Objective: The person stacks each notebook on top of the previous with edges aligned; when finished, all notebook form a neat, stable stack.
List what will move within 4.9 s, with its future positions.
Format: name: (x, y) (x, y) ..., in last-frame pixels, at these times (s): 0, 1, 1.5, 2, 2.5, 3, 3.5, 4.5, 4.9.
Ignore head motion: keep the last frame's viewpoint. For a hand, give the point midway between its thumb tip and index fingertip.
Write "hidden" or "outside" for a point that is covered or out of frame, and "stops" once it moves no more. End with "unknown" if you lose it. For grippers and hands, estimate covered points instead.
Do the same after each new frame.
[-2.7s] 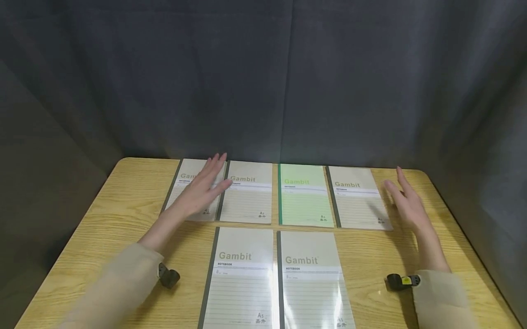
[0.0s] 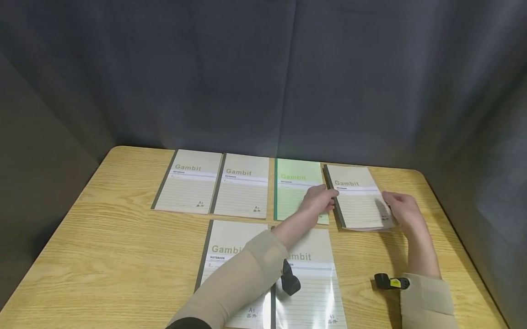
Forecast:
beige Gambit notebook: (357, 196) (358, 189) (320, 181) (303, 185) stops
left hand: (329, 188) (329, 187) (291, 178) (280, 190) (279, 191) (280, 181) stops
right hand: (378, 191) (373, 188) (340, 181) (324, 184) (323, 186) stops

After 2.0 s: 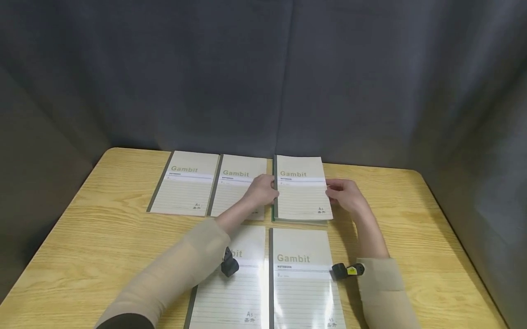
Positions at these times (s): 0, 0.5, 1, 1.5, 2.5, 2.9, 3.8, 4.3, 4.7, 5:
left hand: (277, 191) (276, 192) (277, 182) (278, 183) (278, 182) (278, 182) (267, 175) (273, 213) (274, 230) (273, 230)
right hand: (322, 185) (321, 187) (321, 185) (320, 186) (318, 186) (317, 185) (334, 184) (338, 213) (332, 232) (333, 237)

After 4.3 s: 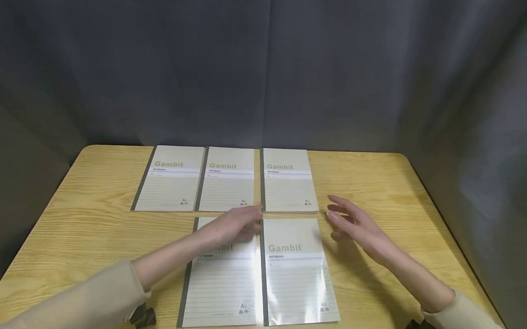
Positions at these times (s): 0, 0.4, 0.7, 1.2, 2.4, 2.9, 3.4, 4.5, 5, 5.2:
beige Gambit notebook: (296, 269) (296, 269) (296, 269) (296, 269) (306, 244) (304, 190) (292, 174) stops
left hand: (262, 205) (263, 222) (263, 223) (258, 222) (266, 208) (270, 176) (264, 166) stops
right hand: (327, 202) (322, 221) (323, 226) (320, 234) (327, 211) (325, 172) (312, 166) stops

